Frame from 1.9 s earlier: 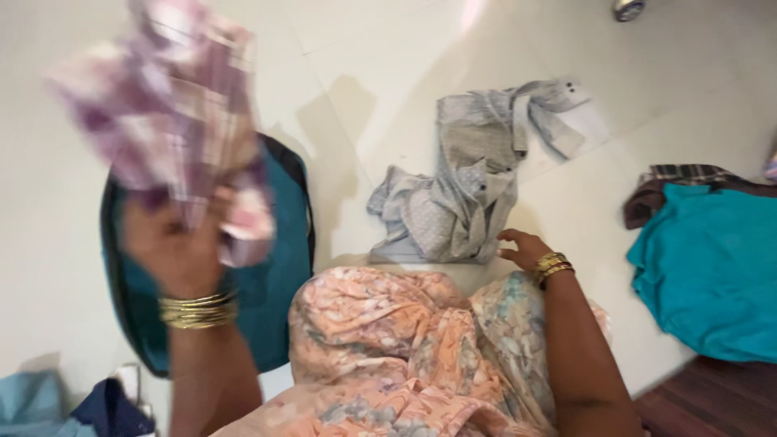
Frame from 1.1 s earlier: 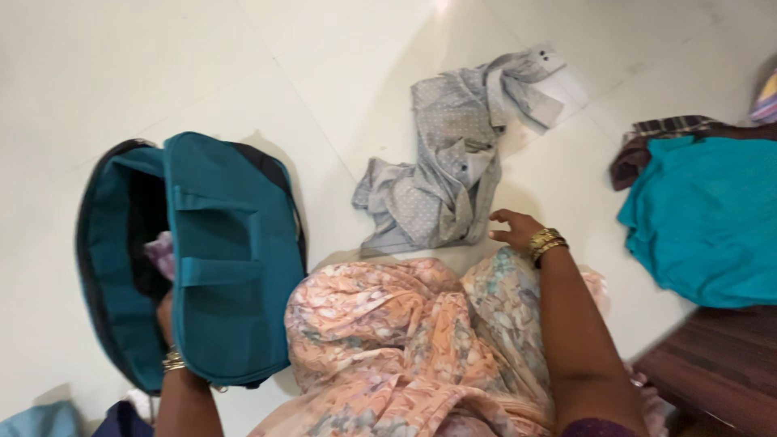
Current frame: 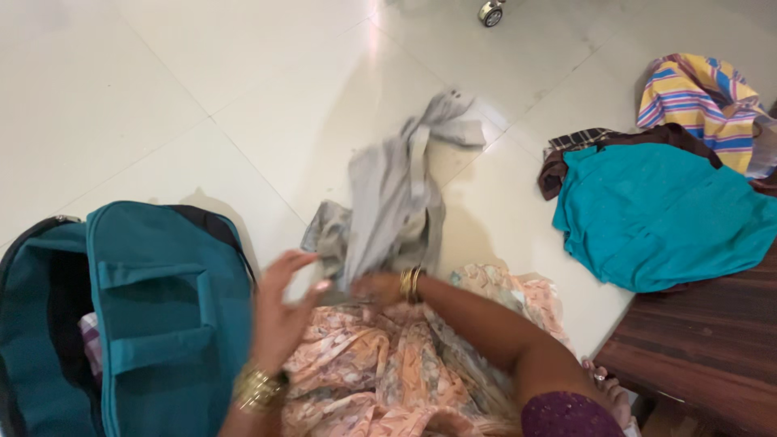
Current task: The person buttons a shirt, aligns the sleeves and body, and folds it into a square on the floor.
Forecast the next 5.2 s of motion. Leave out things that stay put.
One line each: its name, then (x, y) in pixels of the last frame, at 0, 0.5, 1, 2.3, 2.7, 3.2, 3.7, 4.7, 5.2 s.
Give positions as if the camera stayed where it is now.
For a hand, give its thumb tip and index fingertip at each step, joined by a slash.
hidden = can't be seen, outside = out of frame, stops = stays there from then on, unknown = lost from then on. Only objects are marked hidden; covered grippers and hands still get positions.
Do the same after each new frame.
grey dotted button-up shirt: (388, 209) (389, 218) (371, 222) (372, 146) (372, 210) (379, 208) (380, 195) (363, 187) (352, 176)
left hand: (323, 285)/(312, 259) (378, 257)/(371, 257) (376, 240)/(363, 224) (292, 20)/outside (374, 240)/(360, 215) (332, 226)/(325, 218) (345, 223)/(338, 219) (253, 206)/(266, 193) (252, 197)/(233, 201)
right hand: (368, 315)/(352, 288) (425, 206)/(411, 190) (383, 229)/(367, 222) (527, 18)/outside (400, 265)/(390, 234) (454, 204)/(458, 202) (442, 209)/(467, 186) (468, 185)/(490, 175) (488, 156)/(490, 157)

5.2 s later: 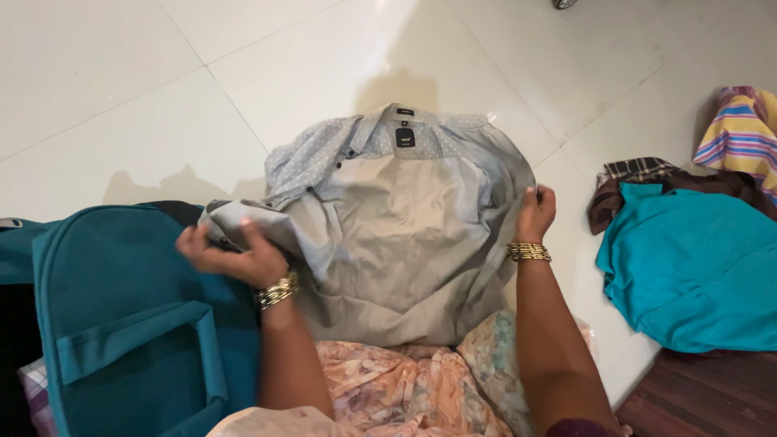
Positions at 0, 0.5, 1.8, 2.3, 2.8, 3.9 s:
grey dotted button-up shirt: (395, 231) (390, 230) (396, 242) stops
left hand: (246, 223)/(219, 226) (334, 240)/(307, 208) (351, 241)/(343, 239) (349, 233)/(342, 233) (351, 230)/(344, 230) (380, 247)/(377, 244)
right hand: (529, 190)/(529, 191) (422, 268)/(419, 251) (431, 240)/(429, 225) (427, 236)/(424, 229) (428, 234)/(428, 227) (397, 245)/(395, 240)

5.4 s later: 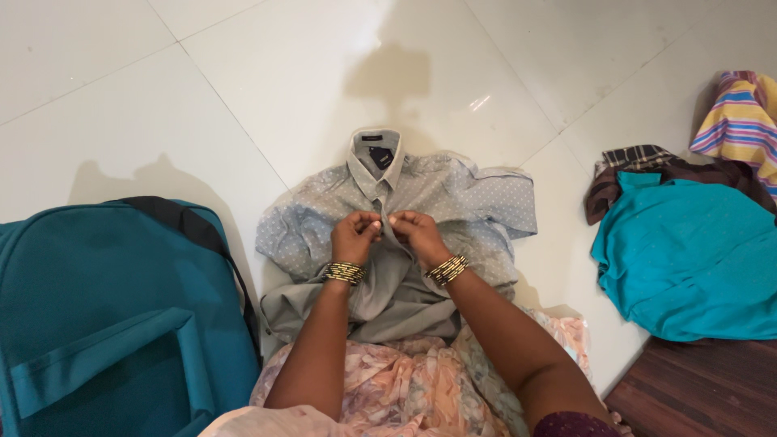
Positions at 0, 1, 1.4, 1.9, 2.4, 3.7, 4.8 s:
grey dotted button-up shirt: (386, 237) (387, 239) (386, 240) (383, 231) (389, 196) (396, 210) (391, 212)
left hand: (378, 223)/(378, 218) (377, 225)/(370, 217) (377, 225)/(367, 212) (349, 209)/(344, 206) (361, 231)/(333, 201) (384, 228)/(380, 214) (366, 216)/(363, 214)
right hand: (393, 222)/(389, 222) (383, 235)/(388, 232) (388, 232)/(390, 229) (373, 246)/(380, 199) (405, 218)/(408, 184) (397, 237)/(399, 221) (387, 223)/(400, 221)

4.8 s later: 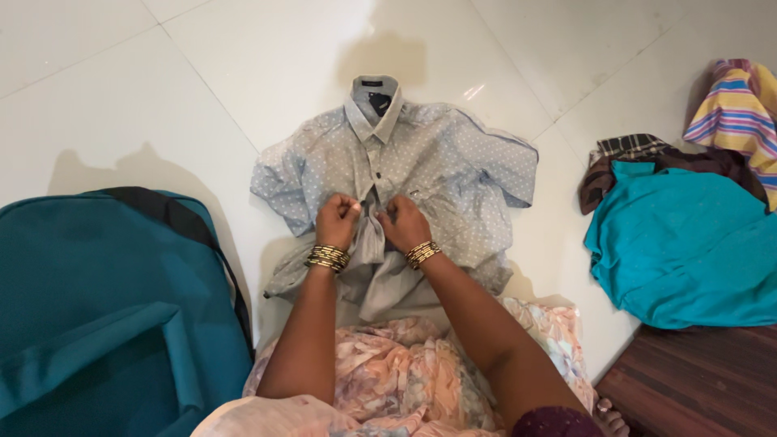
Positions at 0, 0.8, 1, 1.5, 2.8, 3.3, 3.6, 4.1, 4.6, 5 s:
left hand: (357, 206)/(354, 204) (367, 210)/(369, 203) (370, 211)/(370, 204) (365, 205)/(363, 202) (367, 207)/(365, 204) (367, 208)/(365, 204) (369, 205)/(364, 205) (364, 204)/(357, 198) (363, 206)/(355, 192) (364, 208)/(347, 187)
right hand: (379, 213)/(392, 211) (384, 201)/(385, 205) (381, 204)/(383, 208) (381, 203)/(381, 204) (377, 207)/(382, 188) (379, 208)/(384, 185) (374, 210)/(381, 184) (368, 214)/(375, 187) (372, 210)/(381, 185) (368, 217)/(373, 190)

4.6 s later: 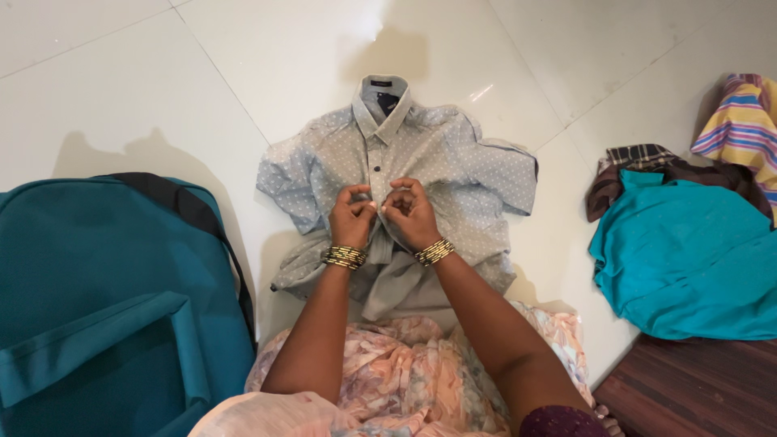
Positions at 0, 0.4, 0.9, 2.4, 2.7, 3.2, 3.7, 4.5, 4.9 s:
grey dotted button-up shirt: (388, 199) (389, 199) (386, 200) (395, 181) stops
left hand: (374, 204)/(366, 190) (375, 206)/(358, 184) (369, 205)/(353, 185) (373, 237)/(367, 230) (380, 216)/(375, 209) (363, 214)/(356, 212) (383, 219)/(377, 204) (388, 218)/(381, 207) (389, 219)/(380, 213)
right hand: (383, 208)/(393, 184) (379, 215)/(386, 189) (383, 209)/(389, 187) (440, 247)/(440, 243) (396, 230)/(406, 218) (401, 221)/(404, 216) (398, 214)/(399, 205) (404, 211)/(399, 210) (398, 216)/(396, 214)

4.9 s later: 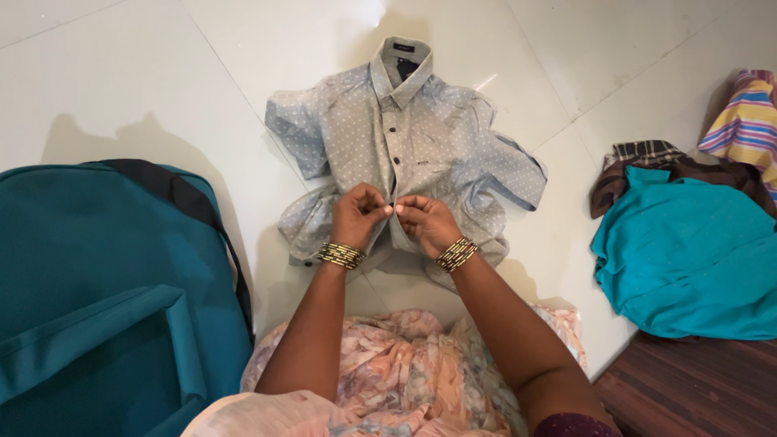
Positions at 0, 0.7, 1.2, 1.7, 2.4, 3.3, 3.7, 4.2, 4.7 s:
grey dotted button-up shirt: (398, 165) (397, 164) (395, 165) (394, 165) (392, 167) (406, 147) (406, 147) (405, 151) (402, 155)
left hand: (390, 209)/(381, 203) (388, 208)/(388, 207) (384, 207)/(383, 209) (378, 206)/(380, 211) (379, 205)/(379, 210) (371, 218)/(360, 205) (369, 215)/(359, 204) (388, 219)/(384, 215) (407, 233)/(404, 233)
right hand: (400, 207)/(398, 205) (398, 208)/(399, 205) (389, 213)/(394, 204) (386, 215)/(390, 207) (390, 216)/(393, 208) (402, 186)/(406, 157) (405, 237)/(408, 222) (452, 221)/(451, 215) (424, 232)/(423, 225)

